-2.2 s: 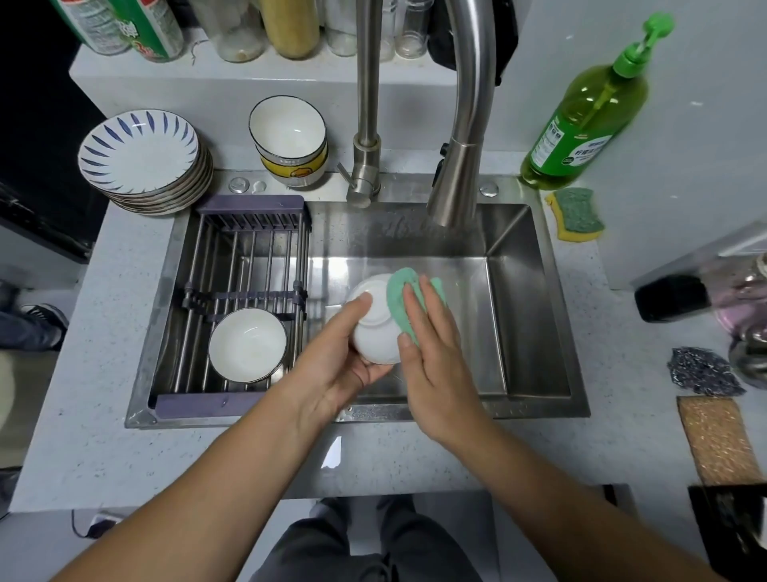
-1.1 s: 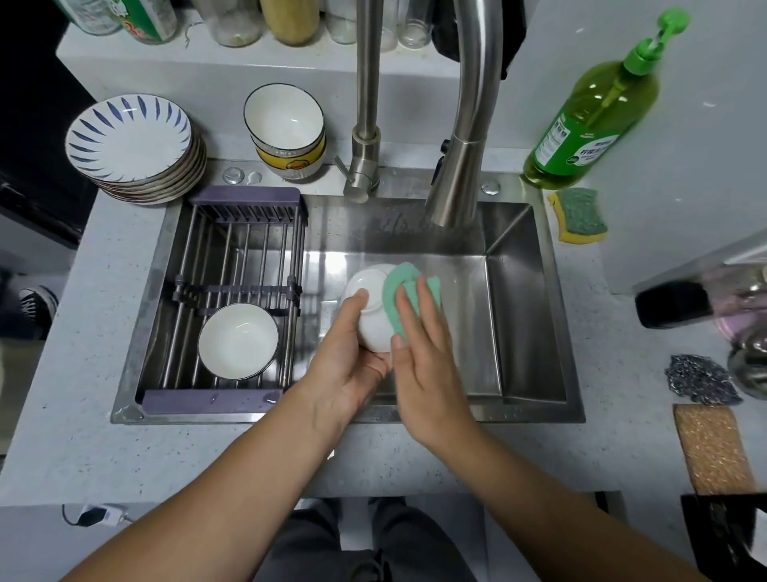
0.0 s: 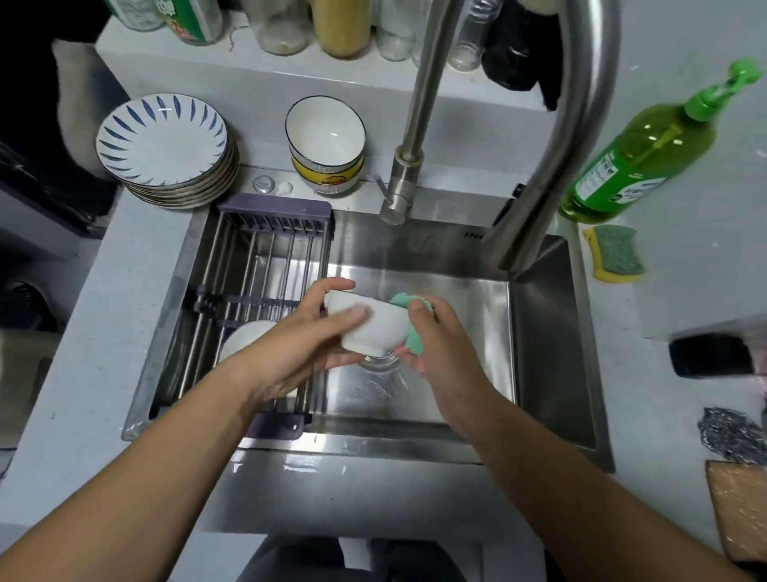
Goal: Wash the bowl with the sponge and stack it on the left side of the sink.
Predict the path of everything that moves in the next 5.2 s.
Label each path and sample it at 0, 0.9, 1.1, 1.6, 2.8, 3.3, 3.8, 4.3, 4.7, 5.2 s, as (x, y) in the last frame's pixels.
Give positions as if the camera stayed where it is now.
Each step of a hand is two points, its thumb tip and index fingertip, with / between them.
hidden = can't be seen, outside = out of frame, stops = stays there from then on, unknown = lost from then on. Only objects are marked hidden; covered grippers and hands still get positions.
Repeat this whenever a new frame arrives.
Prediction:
green and pink sponge cloth: (411, 319) (341, 104) (343, 110) (358, 115) (285, 331) (284, 339) (322, 322) (487, 330) (524, 335) (430, 330)
Snoopy cartoon bowl: (368, 324) (319, 116) (320, 116) (323, 123) stops
white ribbed bowl with dark rim: (246, 342) (246, 342) (246, 342) (246, 342) (255, 361) (250, 360) (268, 343) (388, 331) (446, 298) (428, 311)
left hand: (375, 321)/(362, 292) (321, 164)/(301, 92) (324, 162)/(303, 91) (328, 163)/(296, 95) (219, 353)/(237, 327) (223, 348)/(244, 320) (232, 317)/(245, 296) (385, 331)/(377, 280) (461, 335)/(451, 261) (416, 304)/(416, 268)
right hand: (412, 302)/(401, 296) (344, 98)/(345, 105) (352, 98)/(338, 109) (343, 118)/(362, 111) (291, 330)/(277, 321) (291, 329)/(273, 328) (326, 305)/(311, 309) (499, 311)/(480, 311) (537, 317)/(523, 319) (434, 378)/(410, 345)

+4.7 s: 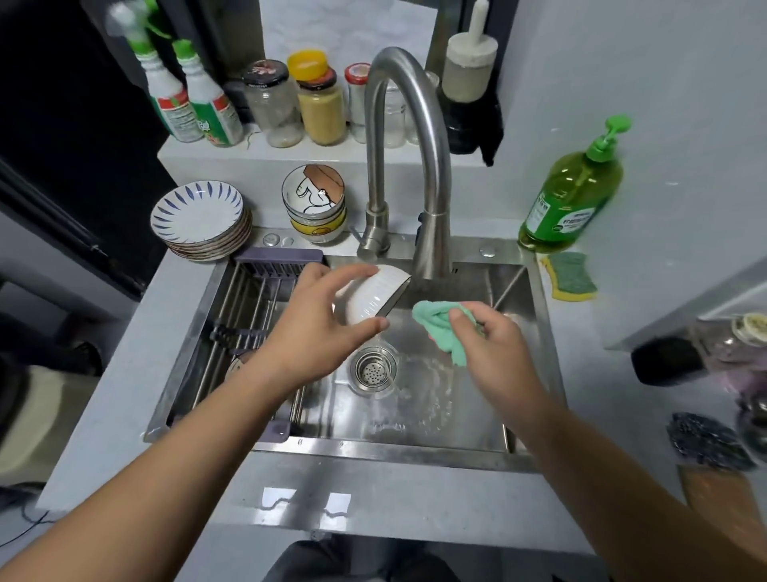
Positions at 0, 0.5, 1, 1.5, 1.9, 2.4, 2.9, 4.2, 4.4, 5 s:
green and pink sponge cloth: (442, 325) (366, 322) (359, 338) (353, 299) (347, 290) (333, 299) (363, 307) (360, 321) (366, 339) (344, 290)
white ribbed bowl with dark rim: (375, 296) (360, 305) (334, 309) (324, 276) (296, 254) (290, 243) (295, 261) (299, 277) (288, 295) (308, 302)
left hand: (386, 322)/(376, 269) (349, 299)/(351, 275) (330, 300)/(323, 279) (315, 260)/(322, 255) (322, 260)/(325, 235) (307, 234)/(324, 213) (261, 204)/(361, 262) (258, 212)/(368, 282) (273, 260)/(356, 284) (302, 256)/(349, 284)
right hand: (453, 311)/(439, 311) (364, 354)/(356, 338) (348, 387)/(347, 351) (327, 341)/(335, 313) (306, 299)/(296, 292) (281, 303)/(282, 283) (323, 314)/(325, 303) (307, 331)/(326, 327) (311, 354)/(328, 345) (305, 304)/(305, 290)

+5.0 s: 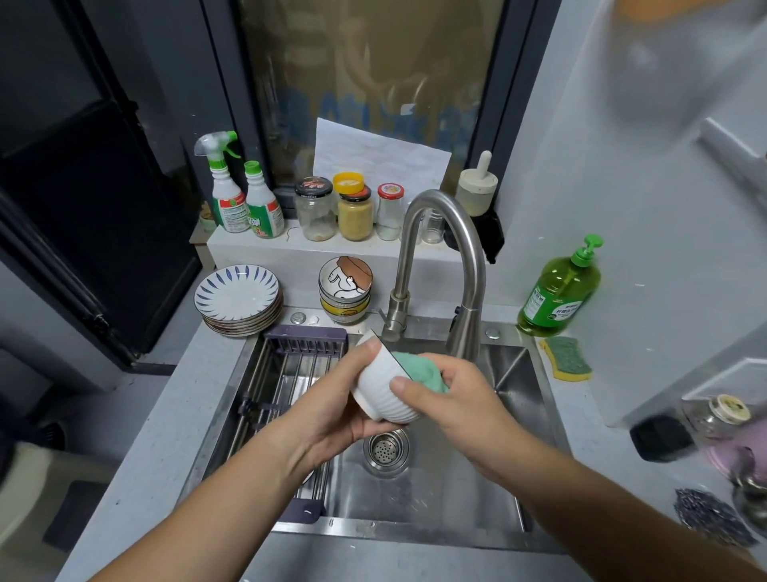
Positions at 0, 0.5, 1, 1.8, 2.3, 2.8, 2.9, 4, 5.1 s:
green and pink sponge cloth: (421, 372) (451, 343) (407, 332) (409, 306) (413, 343) (409, 340) (409, 329) (402, 338) (418, 323)
white ribbed bowl with dark rim: (383, 380) (410, 379) (389, 373) (382, 343) (394, 380) (384, 372) (396, 377) (370, 347) (406, 375)
left hand: (381, 343)/(406, 365) (399, 382)/(399, 350) (396, 388)/(384, 356) (401, 357)/(373, 328) (398, 379)/(383, 352) (390, 368)/(384, 351) (396, 377)/(390, 354) (360, 343)/(363, 340) (417, 381)/(406, 347)
right hand: (392, 382)/(386, 370) (422, 358)/(420, 332) (415, 367)/(398, 325) (420, 332)/(418, 289) (408, 361)/(396, 322) (409, 376)/(401, 331) (430, 346)/(414, 316) (412, 376)/(405, 325) (426, 325)/(407, 319)

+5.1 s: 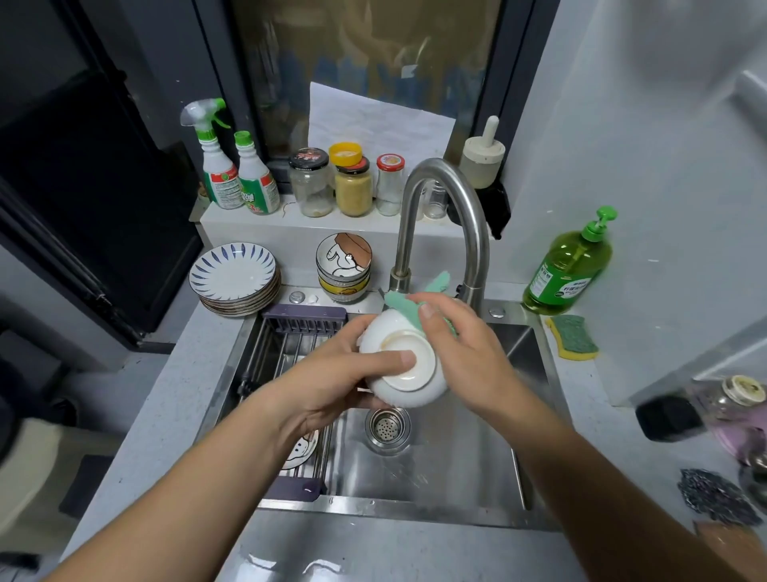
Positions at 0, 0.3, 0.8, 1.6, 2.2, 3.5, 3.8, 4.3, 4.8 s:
green and pink sponge cloth: (416, 304) (434, 322) (427, 358) (359, 295) (367, 233) (308, 379) (302, 393) (331, 373) (445, 374)
white ribbed bowl with dark rim: (404, 358) (392, 347) (388, 341) (330, 295) (342, 248) stops
Snoopy cartoon bowl: (301, 449) (301, 449) (301, 449) (301, 449) (301, 449) (256, 395) (252, 400) (262, 363) (398, 352)
left hand: (414, 364)/(404, 328) (403, 339)/(400, 331) (408, 352)/(387, 337) (321, 296)/(307, 265) (333, 273)/(329, 228) (267, 398)/(275, 411) (262, 407)/(279, 415) (282, 379)/(289, 381) (396, 374)/(381, 347)
right hand: (424, 306)/(405, 299) (427, 343)/(427, 301) (428, 339)/(427, 309) (358, 274)/(351, 280) (369, 233)/(364, 223) (312, 388)/(308, 376) (306, 397)/(304, 384) (338, 366)/(330, 355) (449, 374)/(436, 359)

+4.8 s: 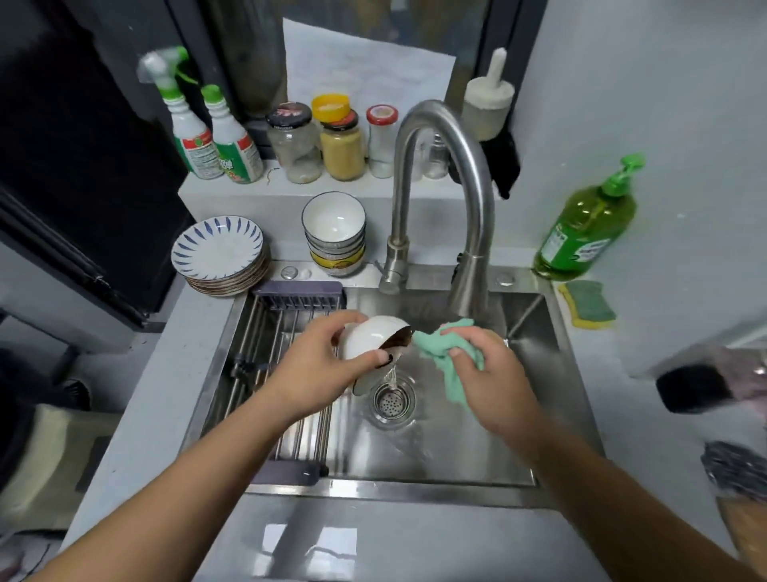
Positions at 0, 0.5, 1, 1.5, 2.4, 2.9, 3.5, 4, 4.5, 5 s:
green and pink sponge cloth: (448, 353) (438, 344) (376, 368) (367, 360) (354, 350) (372, 394) (352, 412) (385, 406) (379, 414) (389, 409)
Snoopy cartoon bowl: (375, 349) (414, 366) (380, 333) (359, 326) (314, 364) (311, 360) (326, 358) (339, 357) (345, 374) (348, 383)
left hand: (391, 357)/(375, 327) (414, 338)/(395, 324) (359, 316)/(352, 305) (344, 301)/(338, 307) (303, 317)/(384, 331) (277, 285)/(366, 330) (288, 287)/(388, 323) (291, 279)/(391, 323) (308, 297)/(399, 356) (335, 318)/(405, 367)
right hand: (453, 353)/(438, 337) (453, 360)/(429, 338) (348, 402)/(345, 390) (339, 413)/(333, 363) (351, 423)/(355, 396) (398, 417)/(344, 371) (332, 410)/(358, 421) (367, 411)/(379, 394) (381, 433)/(373, 406) (392, 440)/(377, 405)

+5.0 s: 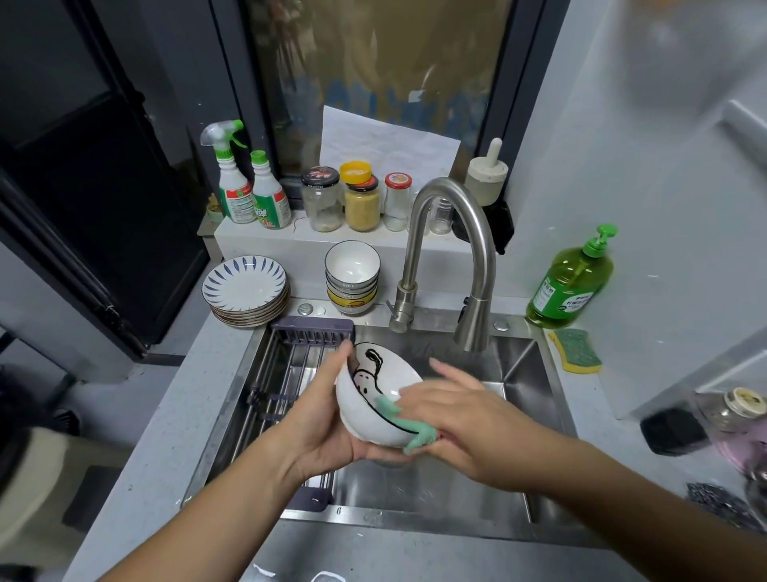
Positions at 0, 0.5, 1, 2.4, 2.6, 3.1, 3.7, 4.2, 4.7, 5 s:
green and pink sponge cloth: (407, 422) (430, 370) (452, 334) (417, 332) (403, 349) (414, 331) (440, 337) (396, 344) (359, 315) (357, 298)
Snoopy cartoon bowl: (379, 394) (391, 384) (402, 364) (392, 367) (403, 404) (389, 363) (405, 363) (390, 388) (327, 307) (328, 282)
left hand: (369, 341)/(421, 389) (369, 328)/(419, 365) (397, 400)/(392, 346) (398, 375)/(381, 341) (401, 395)/(405, 363) (387, 357)/(404, 353) (409, 361)/(429, 363) (382, 387)/(384, 369) (324, 320)/(319, 308) (328, 303)/(316, 276)
right hand: (410, 448)/(397, 419) (419, 380)/(411, 361) (446, 322)/(439, 310) (405, 357)/(403, 317) (402, 372)/(381, 343) (409, 365)/(406, 320) (416, 346)/(437, 327) (381, 346)/(381, 336) (357, 311)/(358, 283) (354, 253)/(351, 272)

